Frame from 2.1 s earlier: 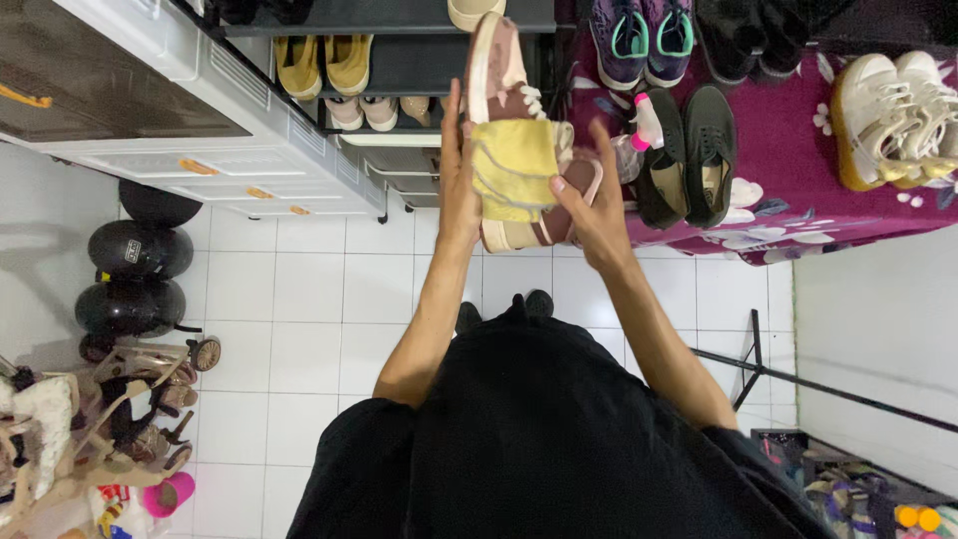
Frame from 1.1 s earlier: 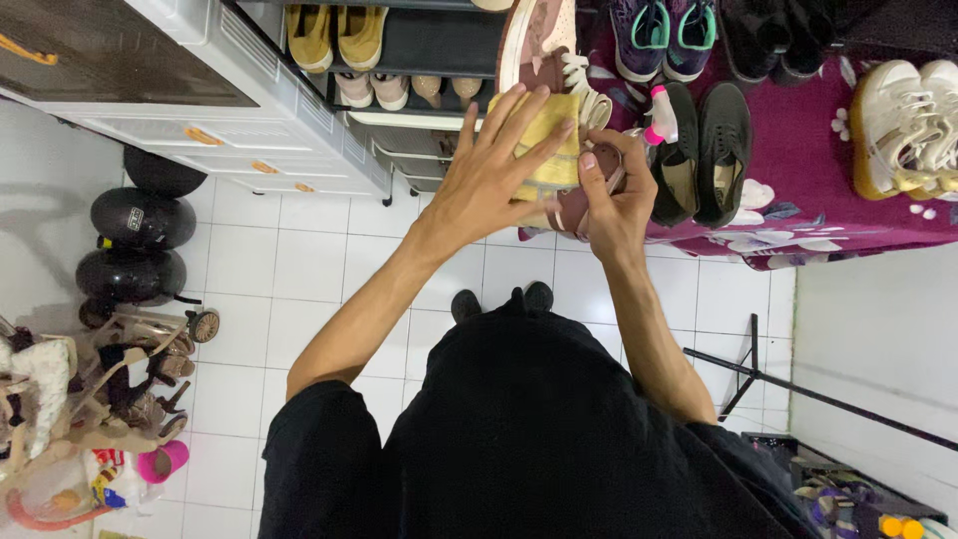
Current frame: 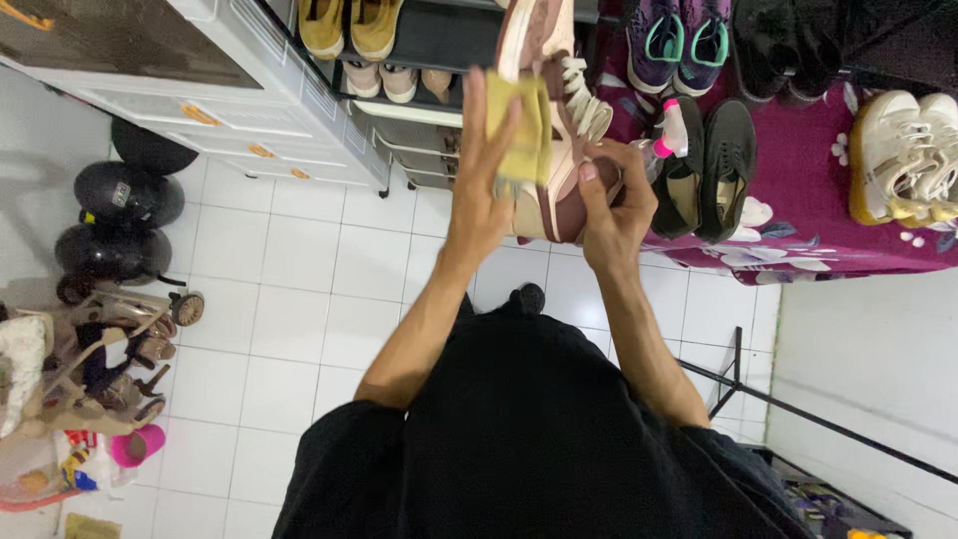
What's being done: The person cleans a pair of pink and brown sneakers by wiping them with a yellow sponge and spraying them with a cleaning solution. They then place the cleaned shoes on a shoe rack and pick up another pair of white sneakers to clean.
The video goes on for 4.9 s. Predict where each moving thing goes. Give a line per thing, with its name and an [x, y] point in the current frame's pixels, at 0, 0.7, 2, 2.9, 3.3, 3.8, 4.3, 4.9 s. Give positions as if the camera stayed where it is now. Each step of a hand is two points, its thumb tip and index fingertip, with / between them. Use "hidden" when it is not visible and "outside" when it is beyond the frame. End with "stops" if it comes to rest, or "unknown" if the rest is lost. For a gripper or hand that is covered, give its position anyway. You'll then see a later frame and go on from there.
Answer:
pink and brown high-top sneaker: [557, 127] [550, 108] [581, 80] [571, 95] [558, 97] [546, 153] [535, 157] [531, 138]
yellow sponge cloth: [519, 132] [504, 108] [448, 155] [501, 190] [512, 185] [532, 95] [497, 103] [534, 16]
left hand: [506, 164]/[520, 110] [512, 146]/[492, 68] [482, 168]/[462, 117] [525, 200]/[506, 164] [520, 215]/[527, 174] [516, 118]/[534, 51] [489, 135]/[506, 69] [513, 42]/outside
right hand: [587, 168]/[592, 153] [580, 172]/[589, 153] [611, 133]/[616, 121] [606, 132]/[608, 127] [595, 139]/[597, 130] [578, 206]/[584, 198] [570, 213]/[574, 202] [570, 197]/[576, 187]

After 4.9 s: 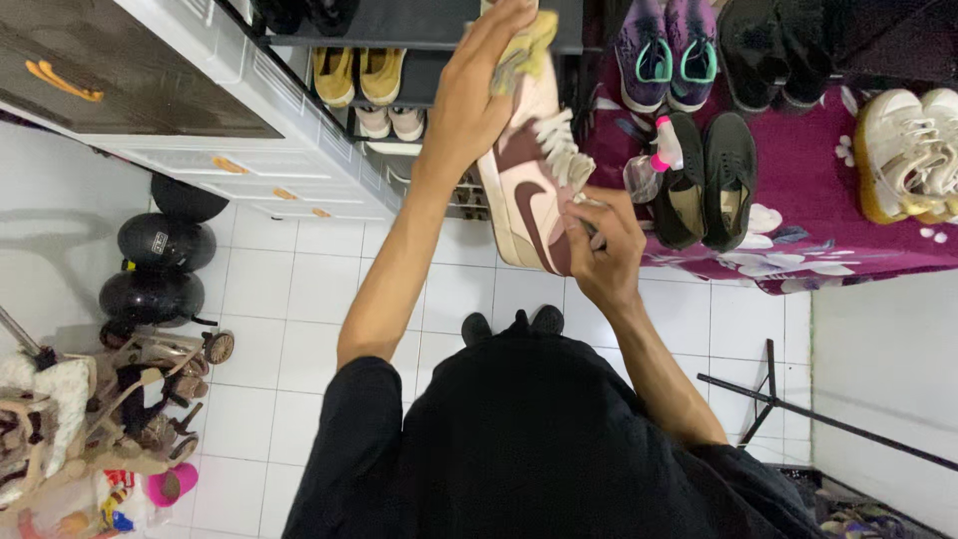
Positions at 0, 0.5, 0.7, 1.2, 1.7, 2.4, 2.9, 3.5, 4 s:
pink and brown high-top sneaker: [530, 162] [565, 111] [578, 99] [578, 89] [539, 107] [541, 108] [535, 110] [547, 104] [540, 98]
yellow sponge cloth: [522, 52] [515, 191] [505, 224] [545, 223] [485, 194] [461, 233] [528, 223] [530, 231] [529, 207]
left hand: [505, 77]/[520, 12] [522, 221]/[529, 172] [503, 226]/[512, 185] [532, 243]/[546, 189] [505, 208]/[463, 173] [478, 236]/[460, 194] [516, 254]/[543, 191] [518, 245]/[549, 205] [526, 249]/[548, 189]
right hand: [572, 215]/[577, 205] [600, 150]/[607, 145] [617, 130]/[620, 126] [621, 118]/[620, 113] [586, 133]/[584, 130] [581, 136]/[581, 132] [577, 153]/[580, 146] [584, 151]/[587, 141] [584, 134]/[586, 131]

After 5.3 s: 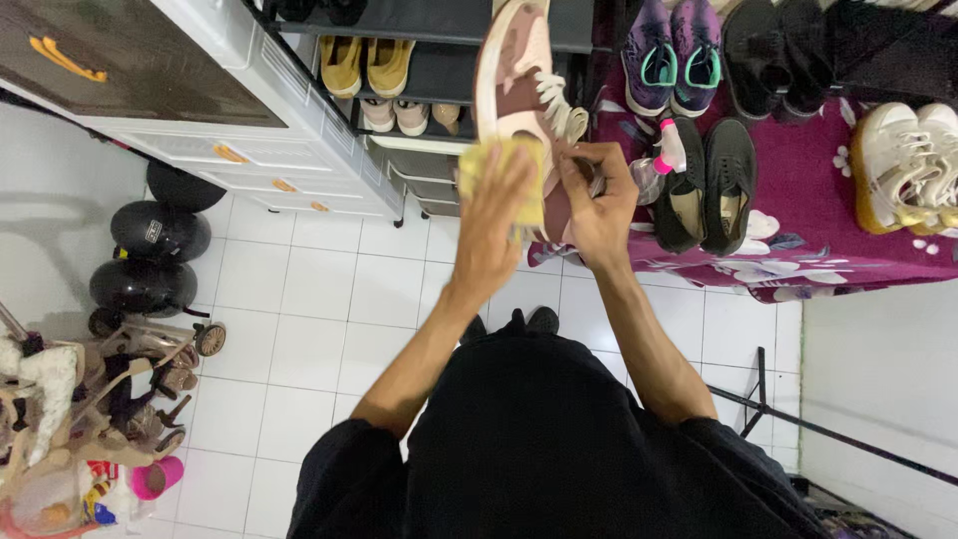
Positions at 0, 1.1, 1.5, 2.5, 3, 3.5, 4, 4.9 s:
pink and brown high-top sneaker: [524, 108] [490, 114] [475, 113] [470, 103] [462, 104] [528, 145] [520, 139] [571, 140]
yellow sponge cloth: [506, 183] [517, 178] [519, 127] [588, 178] [555, 192] [573, 170] [529, 173] [520, 136]
left hand: [508, 229]/[532, 163] [495, 187]/[448, 130] [474, 162]/[434, 121] [450, 127]/[422, 81] [426, 134]/[400, 91] [480, 171]/[496, 143] [451, 163]/[454, 146] [479, 167]/[480, 148]
right hand: [569, 164]/[571, 157] [539, 183]/[557, 157] [535, 154]/[527, 127] [591, 193]/[583, 164] [573, 200]/[575, 162] [559, 183]/[571, 139] [543, 210]/[520, 193] [529, 191]/[517, 148]

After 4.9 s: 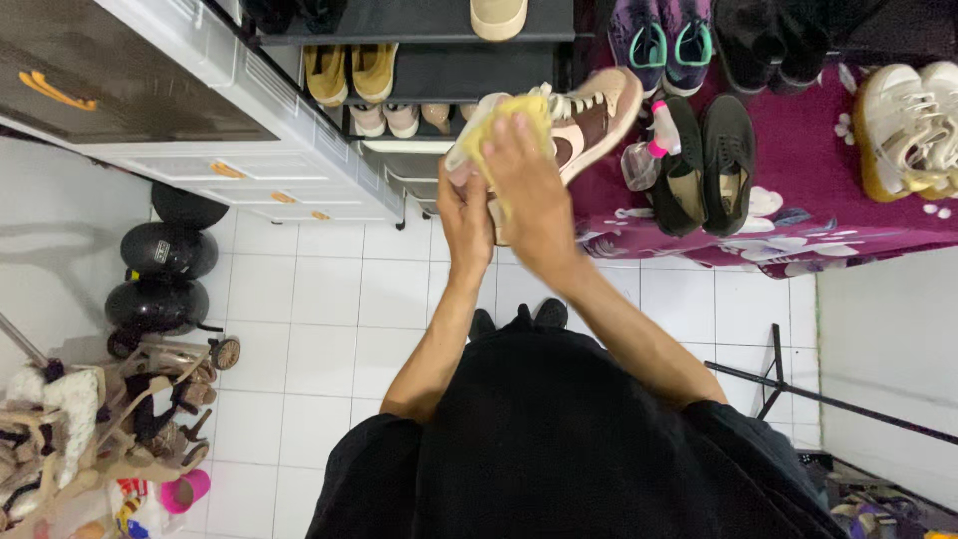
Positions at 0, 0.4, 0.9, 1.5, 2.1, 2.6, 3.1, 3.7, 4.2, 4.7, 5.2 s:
pink and brown high-top sneaker: [561, 132] [511, 146] [496, 147] [506, 146] [523, 133] [530, 121] [533, 123] [524, 124] [515, 122] [460, 84] [424, 22]
yellow sponge cloth: [509, 132] [548, 156] [628, 118] [629, 75] [570, 130] [588, 163] [575, 183] [581, 147] [599, 143] [581, 109] [550, 21]
left hand: [470, 166]/[470, 147] [457, 162]/[461, 144] [406, 168]/[424, 149] [418, 166]/[432, 148] [467, 158]/[463, 140] [481, 173]/[462, 147] [490, 201]/[488, 147] [517, 188]/[490, 131] [504, 178]/[478, 140] [452, 152]/[416, 119] [404, 55]/[379, 27]
right hand: [522, 187]/[506, 145] [551, 197]/[538, 159] [623, 140]/[623, 102] [627, 109]/[630, 63] [568, 181]/[553, 136] [592, 171]/[599, 134] [567, 190]/[570, 153] [584, 185]/[583, 144] [603, 177]/[601, 142] [594, 111]/[594, 93] outside

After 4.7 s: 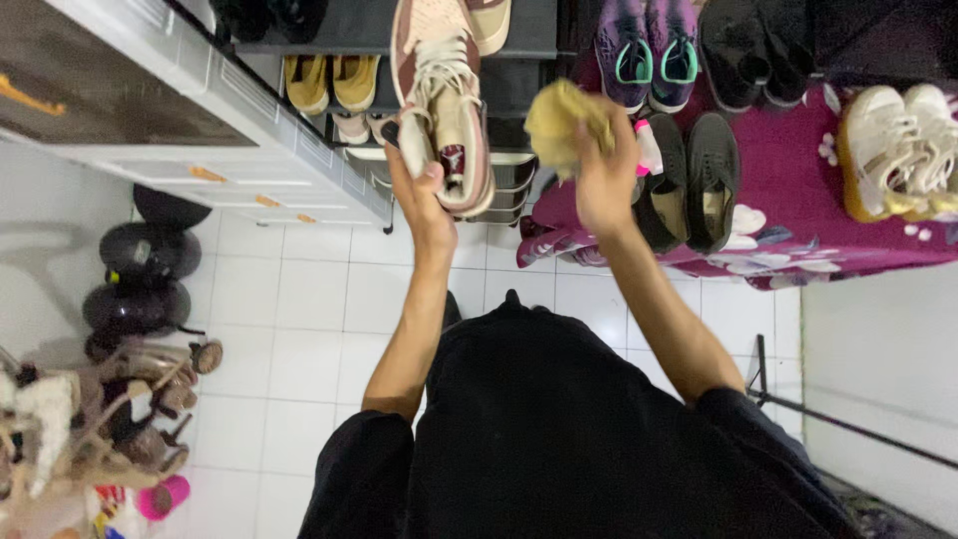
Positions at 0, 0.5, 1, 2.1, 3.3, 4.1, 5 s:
pink and brown high-top sneaker: [442, 97] [400, 30] outside [379, 93] [470, 116] [474, 90] [460, 71]
pink and brown high-top sneaker: [491, 24] [491, 24] [491, 24] [469, 107] [528, 119] [515, 90] [522, 82]
yellow sponge cloth: [563, 126] [532, 35] [541, 34] stops
left hand: [432, 167]/[397, 131] [384, 66]/[361, 36] [389, 14]/outside [402, 182]/[382, 118] [464, 142]/[447, 109] [456, 57]/[464, 45] [495, 97]/[463, 62]
right hand: [576, 128]/[577, 110] outside [470, 27]/outside [463, 219]/[490, 210] [515, 177]/[537, 158] [511, 114]/[532, 72] [507, 116]/[557, 68]

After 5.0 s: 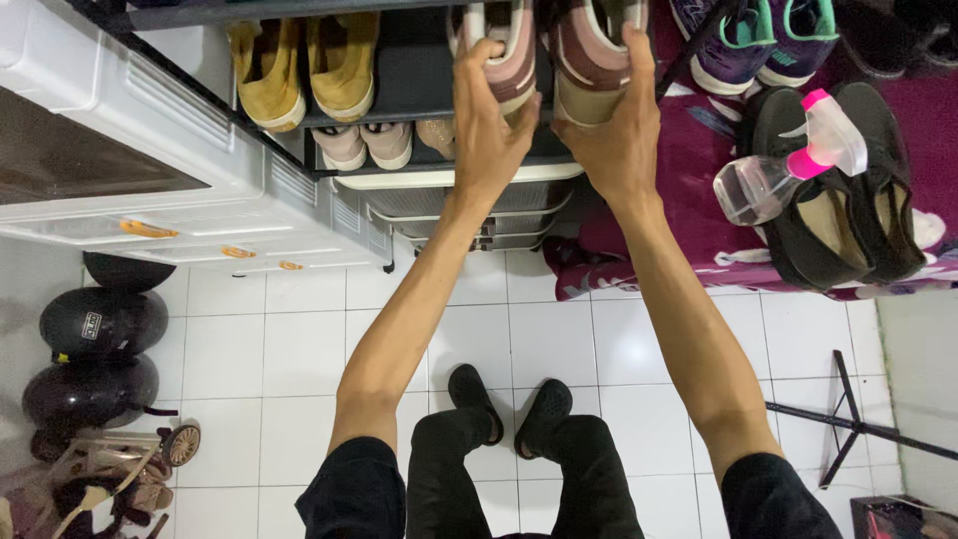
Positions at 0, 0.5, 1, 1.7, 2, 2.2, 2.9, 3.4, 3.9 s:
pink and brown high-top sneaker: [497, 52] [435, 42] [443, 45] [559, 34] [561, 33] [558, 39] [538, 47] stops
pink and brown high-top sneaker: [594, 57] [516, 45] [509, 47] [623, 39] [620, 38] [616, 45] [608, 35] stops
left hand: [537, 90]/[495, 42] [466, 62]/[418, 10] [472, 72]/[432, 19] [587, 51]/outside [591, 54]/outside [587, 61]/outside [547, 233]/[529, 138] [669, 271]/[669, 171] [836, 305]/[823, 232]
right hand: [553, 115]/[635, 36] [486, 83]/outside [482, 80]/outside [584, 58]/outside [582, 63]/outside [582, 88]/[652, 22] [601, 216]/[655, 144] [745, 277]/[812, 220] [907, 323]/outside

